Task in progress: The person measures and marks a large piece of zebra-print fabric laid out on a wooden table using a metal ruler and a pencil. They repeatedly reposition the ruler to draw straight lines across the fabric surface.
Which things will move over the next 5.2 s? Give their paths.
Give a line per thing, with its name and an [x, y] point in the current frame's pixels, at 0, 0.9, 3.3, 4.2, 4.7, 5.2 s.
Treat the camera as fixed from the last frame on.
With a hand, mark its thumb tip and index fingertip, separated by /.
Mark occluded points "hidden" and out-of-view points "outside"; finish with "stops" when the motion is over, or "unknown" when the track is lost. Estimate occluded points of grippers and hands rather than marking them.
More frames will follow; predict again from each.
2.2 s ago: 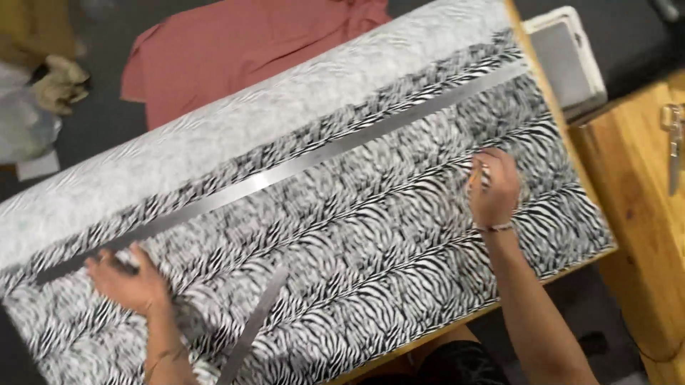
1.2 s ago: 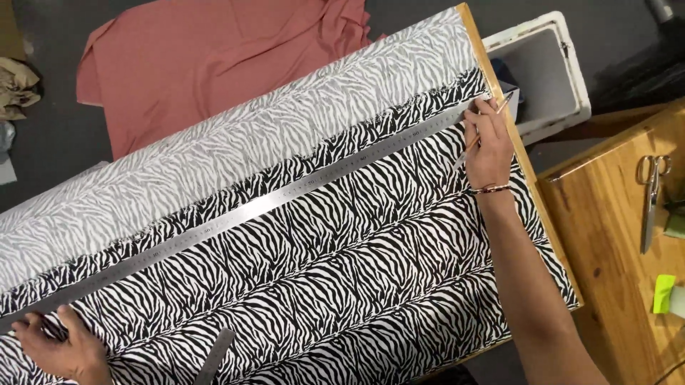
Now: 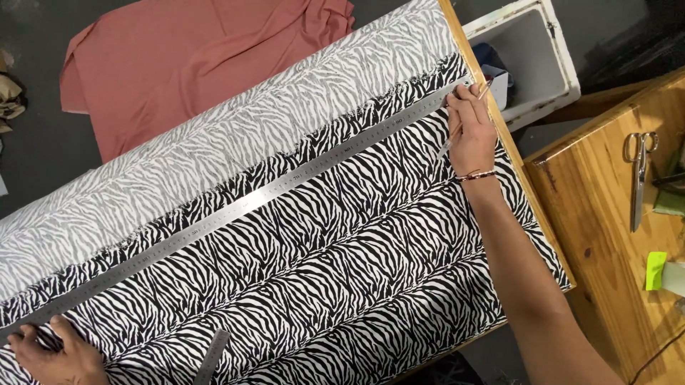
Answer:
long steel ruler: [255, 199] [249, 205] [218, 215] [219, 214] [206, 224] [237, 196]
wooden pencil: [469, 114] [466, 118] hidden [453, 104] [458, 102] [466, 101]
left hand: [53, 320]/[24, 329] [53, 318]/[32, 327] [60, 300]/[1, 331] [96, 286]/[9, 323] [88, 286]/[0, 336] [107, 277]/[77, 290]
right hand: [453, 108]/[448, 97] [454, 108]/[452, 97] [445, 101]/[450, 94] [385, 123]/[464, 82] [383, 126]/[463, 84] [392, 117]/[450, 100]

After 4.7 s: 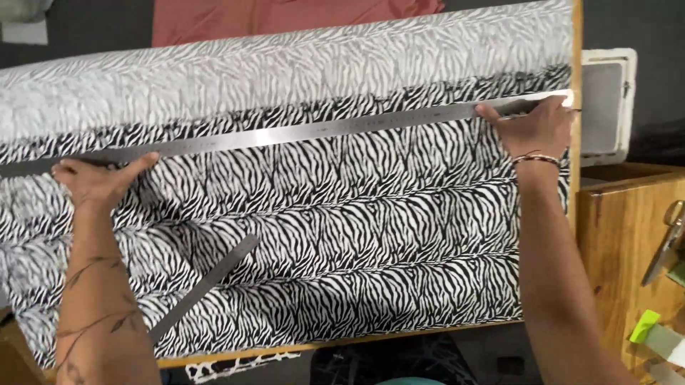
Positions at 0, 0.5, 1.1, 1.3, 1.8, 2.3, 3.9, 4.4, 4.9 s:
long steel ruler: [285, 135] [299, 126] [276, 128] [293, 122] [292, 121] [296, 124] [228, 142] [226, 141] [273, 133]
left hand: [150, 152]/[58, 165] [176, 149]/[149, 149] [405, 293]/[396, 257] [352, 313]/[337, 283] [359, 332]/[338, 289] [333, 223]/[294, 183] [113, 165]/[56, 164] [121, 160]/[61, 162] [120, 160]/[65, 156]
right hand: [476, 108]/[566, 97] [479, 105]/[541, 109] [475, 103]/[548, 102] [480, 100]/[546, 102] [479, 102]/[545, 107] [480, 104]/[545, 109] unknown

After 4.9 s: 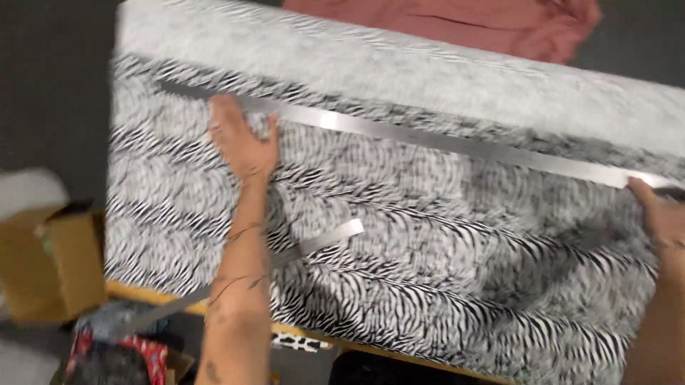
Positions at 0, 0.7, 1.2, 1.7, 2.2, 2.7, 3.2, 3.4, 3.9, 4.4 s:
long steel ruler: [412, 137] [462, 144] [475, 147] [480, 149] [482, 149] [484, 150] [472, 147] [483, 149] [478, 147] [502, 149]
left hand: [271, 115]/[225, 95] [283, 115]/[236, 99] [281, 117]/[240, 101] [272, 117]/[236, 104] [273, 116]/[235, 101] [277, 117]/[236, 99] [263, 111]/[234, 98] [304, 93]/[287, 84] outside outside
right hand: [633, 180]/[666, 184] [644, 176]/outside [648, 176]/outside [654, 177]/outside [653, 177]/outside [653, 177]/outside [647, 176]/outside [649, 176]/outside [656, 188]/[683, 196] outside

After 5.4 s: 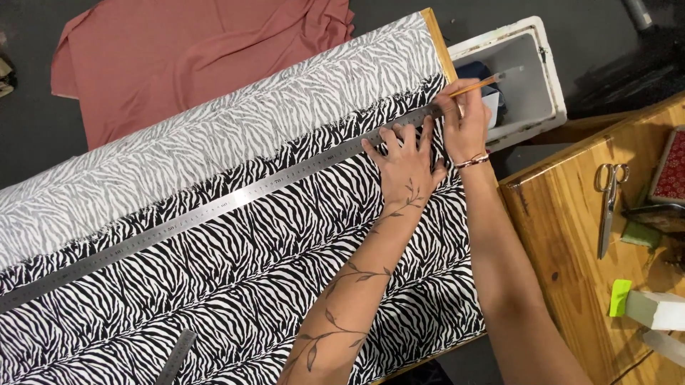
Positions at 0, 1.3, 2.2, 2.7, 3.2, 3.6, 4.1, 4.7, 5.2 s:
long steel ruler: [238, 199] [238, 198] [235, 199] [232, 199] [225, 203] [199, 217] [179, 223] [166, 227] [166, 228]
wooden pencil: [471, 87] [434, 95] [418, 95] [364, 132] [435, 90] [410, 91] [411, 89] [390, 84] [366, 104]
left hand: [435, 160]/[425, 115] [437, 163]/[420, 126] [444, 172]/[423, 125] [444, 169]/[419, 134] [437, 175]/[419, 122] [345, 196]/[328, 172] [234, 197]/[134, 242] [228, 194]/[132, 239] [227, 196]/[134, 238]
right hand: [443, 89]/[448, 91] [419, 103]/[421, 104] [396, 120]/[405, 120] [355, 143]/[341, 137] [425, 100]/[445, 112] [367, 134]/[407, 77] [374, 132]/[406, 63] [381, 99]/[385, 104] [352, 114]/[348, 113]

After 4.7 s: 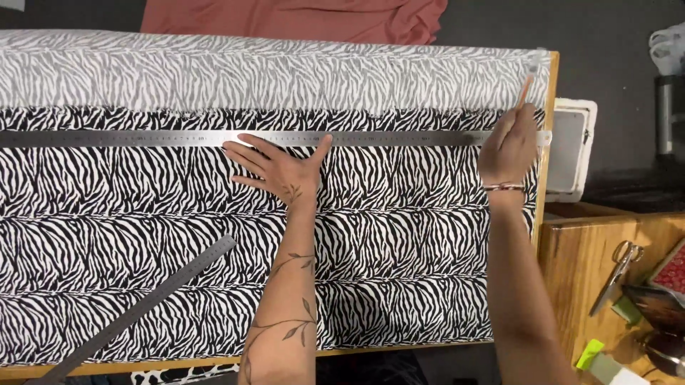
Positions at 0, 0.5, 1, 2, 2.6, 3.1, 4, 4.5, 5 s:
long steel ruler: [270, 138] [269, 139] [276, 144] [262, 142] [257, 138] [257, 139] [256, 146] [200, 140] [175, 138]
wooden pencil: [522, 102] [488, 110] [482, 117] [300, 109] [435, 110] [274, 105] [179, 135] [178, 131] [181, 126]
left hand: [333, 134]/[237, 135] [331, 135]/[238, 135] [314, 134]/[236, 133] [263, 143]/[233, 133] [331, 132]/[235, 133] [329, 138]/[233, 133] [286, 176]/[249, 152] [94, 138]/[14, 129] [96, 140]/outside
right hand: [511, 111]/[505, 116] [471, 113]/[466, 110] [465, 118]/[456, 118] [283, 125]/[286, 128] [412, 123]/[417, 126] [266, 129]/[272, 124] [189, 148]/[199, 134] [182, 145]/[202, 137] [186, 143]/[205, 138]

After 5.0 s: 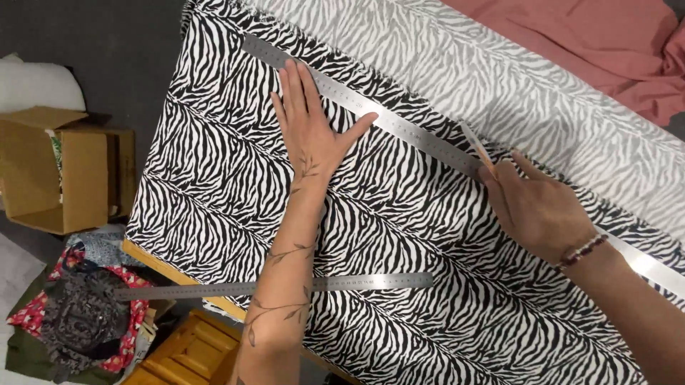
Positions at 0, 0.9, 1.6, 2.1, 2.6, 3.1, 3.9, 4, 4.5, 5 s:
long steel ruler: [476, 170] [457, 158] [460, 161] [450, 160] [450, 163] [453, 162] [455, 169] [460, 169] [460, 167] [480, 177]
wooden pencil: [484, 157] [582, 224] [398, 74] [319, 44] [274, 16] [275, 17] [404, 90] [439, 109] [379, 76] [515, 149]
right hand: [484, 181]/[496, 181] [560, 228]/[543, 205] [371, 78]/[364, 75] [302, 51]/[299, 52] [272, 40]/[268, 43] [268, 37]/[267, 40] [386, 108]/[392, 116] [421, 130]/[423, 136] [368, 96]/[375, 104] [498, 168]/[515, 180]

